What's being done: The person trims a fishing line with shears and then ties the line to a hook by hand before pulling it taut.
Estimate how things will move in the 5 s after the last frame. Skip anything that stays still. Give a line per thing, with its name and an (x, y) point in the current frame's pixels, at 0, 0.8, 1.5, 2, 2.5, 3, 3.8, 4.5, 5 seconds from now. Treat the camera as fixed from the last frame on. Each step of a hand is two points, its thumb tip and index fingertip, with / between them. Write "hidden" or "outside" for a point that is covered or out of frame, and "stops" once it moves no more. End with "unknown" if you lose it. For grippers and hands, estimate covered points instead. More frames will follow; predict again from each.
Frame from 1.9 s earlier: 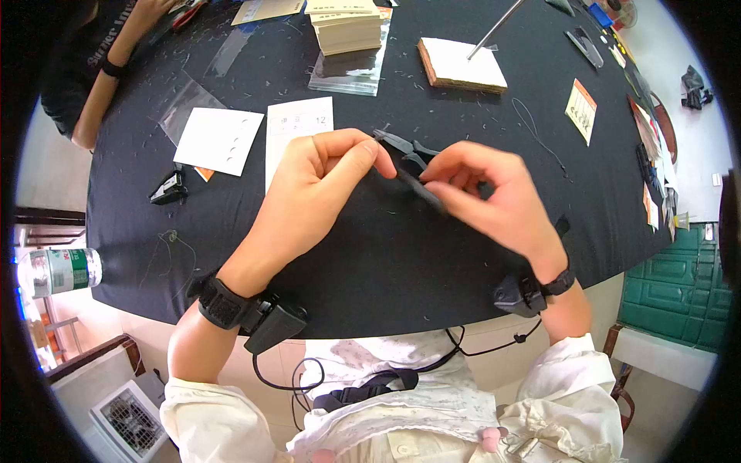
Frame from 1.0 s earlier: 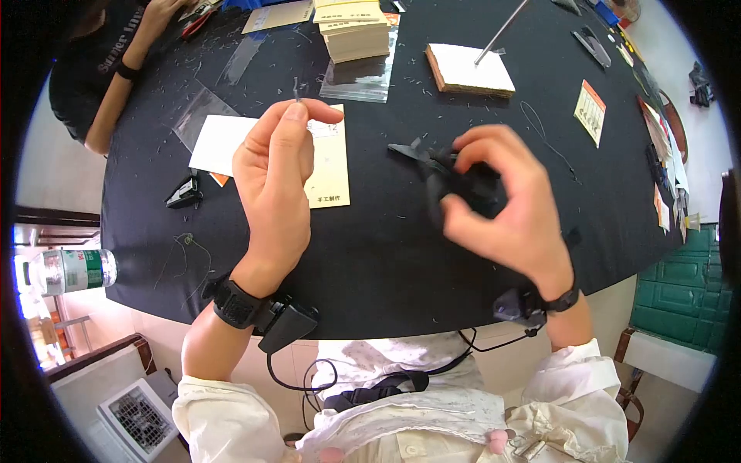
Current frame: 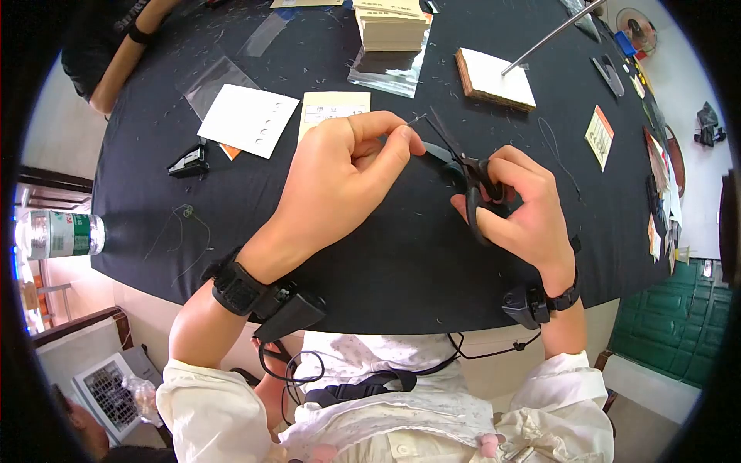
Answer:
right hand: (467, 204)/(488, 190) (465, 211)/(487, 201) (470, 208)/(491, 204) (469, 212)/(493, 205) (472, 212)/(496, 205) (474, 211)/(495, 204) (477, 198)/(490, 184) (468, 203)/(493, 191) (469, 206)/(493, 198)

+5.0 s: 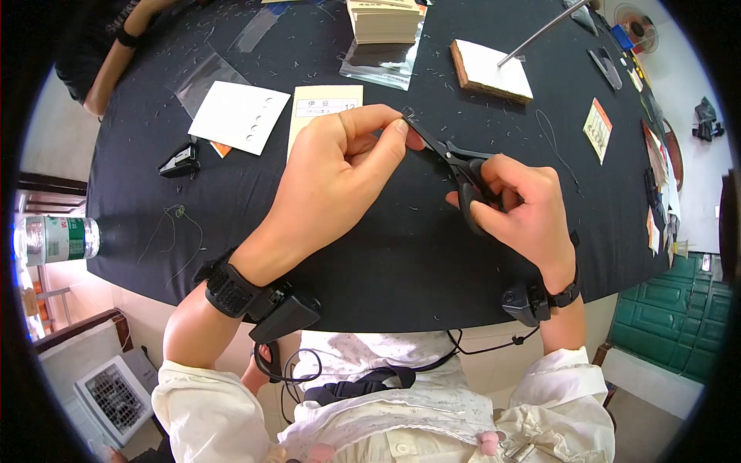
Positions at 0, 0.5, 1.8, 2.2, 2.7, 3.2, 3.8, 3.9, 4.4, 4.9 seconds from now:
black scissors: (460, 167) (460, 168) (503, 154) (465, 159) (464, 159) (465, 160) (463, 166) (463, 166) (466, 166) (481, 170)
right hand: (466, 200)/(490, 192) (466, 202)/(494, 196) (470, 208)/(493, 175) (474, 189)/(492, 165) (475, 192)/(491, 173) (477, 193)/(494, 178) (472, 196)/(494, 190) (471, 197)/(494, 191) (473, 197)/(490, 186) (462, 211)/(486, 194)

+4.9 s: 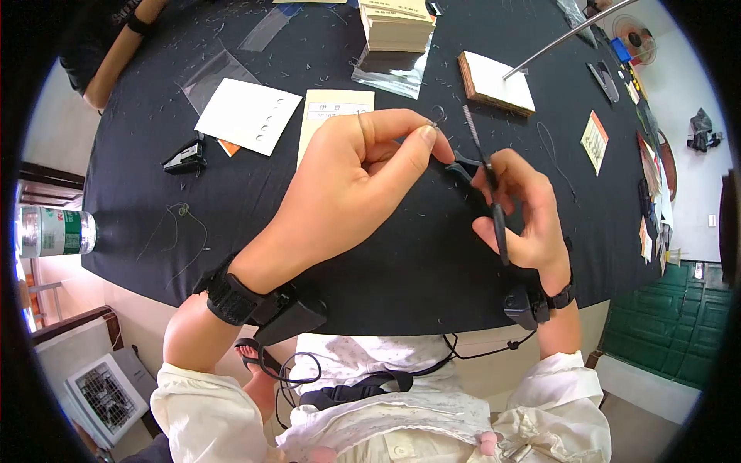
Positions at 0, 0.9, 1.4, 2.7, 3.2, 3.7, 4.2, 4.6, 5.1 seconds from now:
black scissors: (489, 179) (475, 172) hidden (516, 138) (483, 170) (474, 172) (474, 171) (475, 171) (518, 140)
fishing line with hook: (437, 122) (433, 126) (433, 126) (442, 133) (436, 127) (429, 120) (426, 119) (428, 111) (424, 105)
left hand: (430, 139)/(440, 160) (427, 146)/(431, 152) (425, 146)/(429, 152) (432, 147)/(441, 159) (428, 142)/(439, 159) (426, 136)/(431, 151) (426, 134)/(432, 146) (421, 129)/(423, 141) (418, 121)/(430, 140)
right hand: (469, 218)/(492, 202) (474, 203)/(499, 188) unknown

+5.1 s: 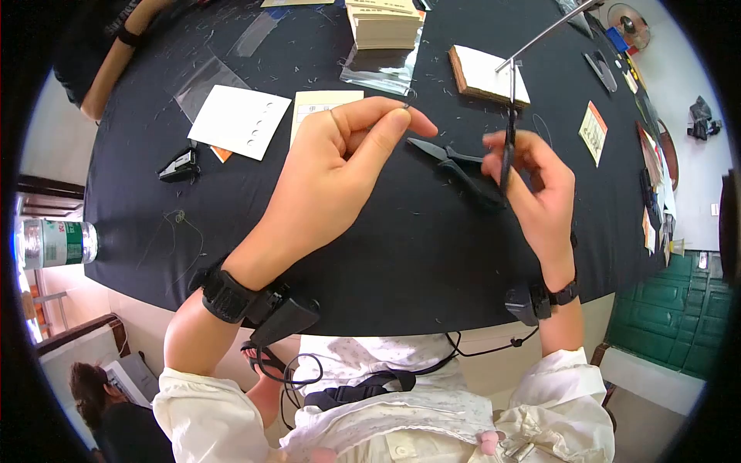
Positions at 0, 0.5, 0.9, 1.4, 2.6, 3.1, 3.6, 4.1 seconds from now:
black scissors: (511, 133) (465, 138) stops
fishing line with hook: (409, 102) (426, 118) (440, 186) (458, 210) (465, 212) (463, 215) (458, 204) (461, 196)
left hand: (402, 119)/(417, 137) (417, 133)/(430, 153) (421, 193)/(421, 216) (446, 216)/(438, 246) (446, 211)/(443, 226) (448, 218)/(438, 227) (436, 202)/(431, 217) (443, 187)/(440, 206)
right hand: (493, 164)/(491, 153) (504, 143)/(502, 131) (481, 199)/(480, 185) (469, 215)/(477, 205) (472, 228)/(482, 222) (473, 221)/(482, 216) (476, 215)/(485, 208) (478, 208)/(490, 204)

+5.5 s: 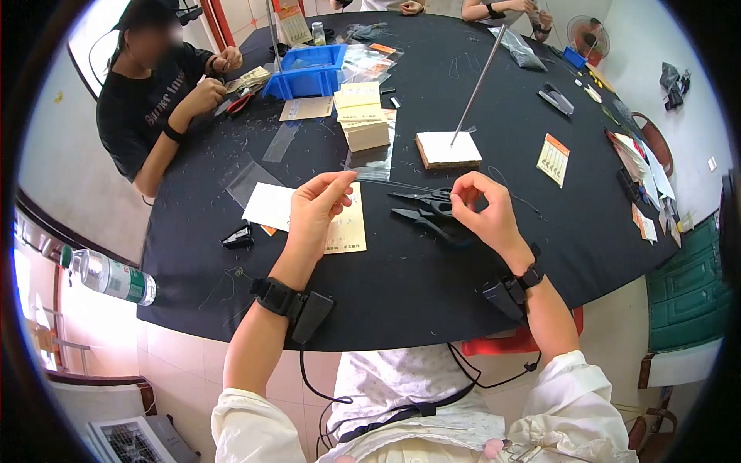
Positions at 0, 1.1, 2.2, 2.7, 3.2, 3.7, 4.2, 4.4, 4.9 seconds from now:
fishing line with hook: (403, 185) (399, 199) (442, 204) (498, 197) (507, 210) (500, 209) stops
left hand: (345, 177)/(353, 177) (345, 180)/(346, 195) (340, 177)/(339, 192) (346, 180)/(345, 196) (345, 179)/(344, 195) (345, 181)/(346, 194) (352, 186)/(352, 201) (361, 194)/(361, 207) (362, 200)/(359, 211)
right hand: (454, 200)/(458, 196) (457, 209)/(454, 211) (468, 200)/(473, 197) (533, 209)/(531, 212) (542, 230)/(541, 234) (544, 232)/(542, 234) (544, 91)/(545, 92) (513, 66)/(515, 66) (484, 73)/(480, 65)

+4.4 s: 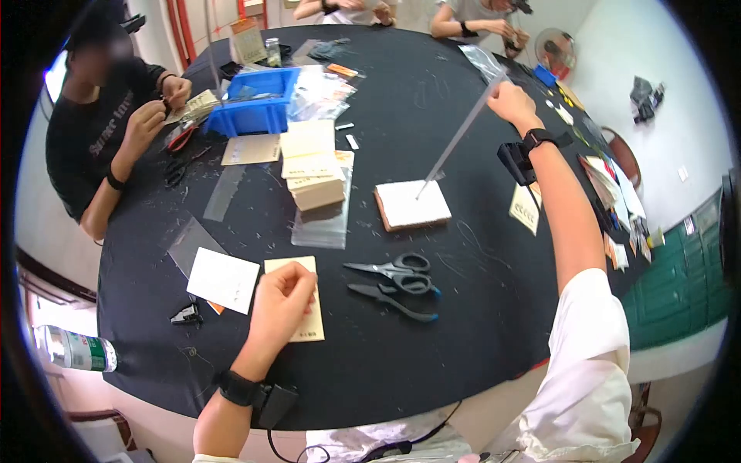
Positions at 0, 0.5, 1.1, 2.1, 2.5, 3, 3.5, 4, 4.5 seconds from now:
fishing line with hook: (449, 90) (449, 90) (441, 90) (439, 95) (452, 92) (499, 150) (514, 294) (431, 315) (378, 292)
left hand: (313, 275)/(314, 290) (315, 279)/(313, 291) (314, 281)/(312, 291) (315, 278)/(311, 291) (314, 278)/(310, 290) (316, 275)/(313, 290) (320, 281)/(321, 295) (409, 338)/(428, 323) (394, 319)/(408, 320)
right hand: (491, 99)/(492, 98) (454, 101)/(449, 91) (445, 98)/(447, 96) (443, 102)/(447, 101) (454, 74)/(459, 77) (511, 87)/(510, 94) (582, 254)/(577, 255) (463, 334)/(460, 332) (446, 277)/(437, 269)

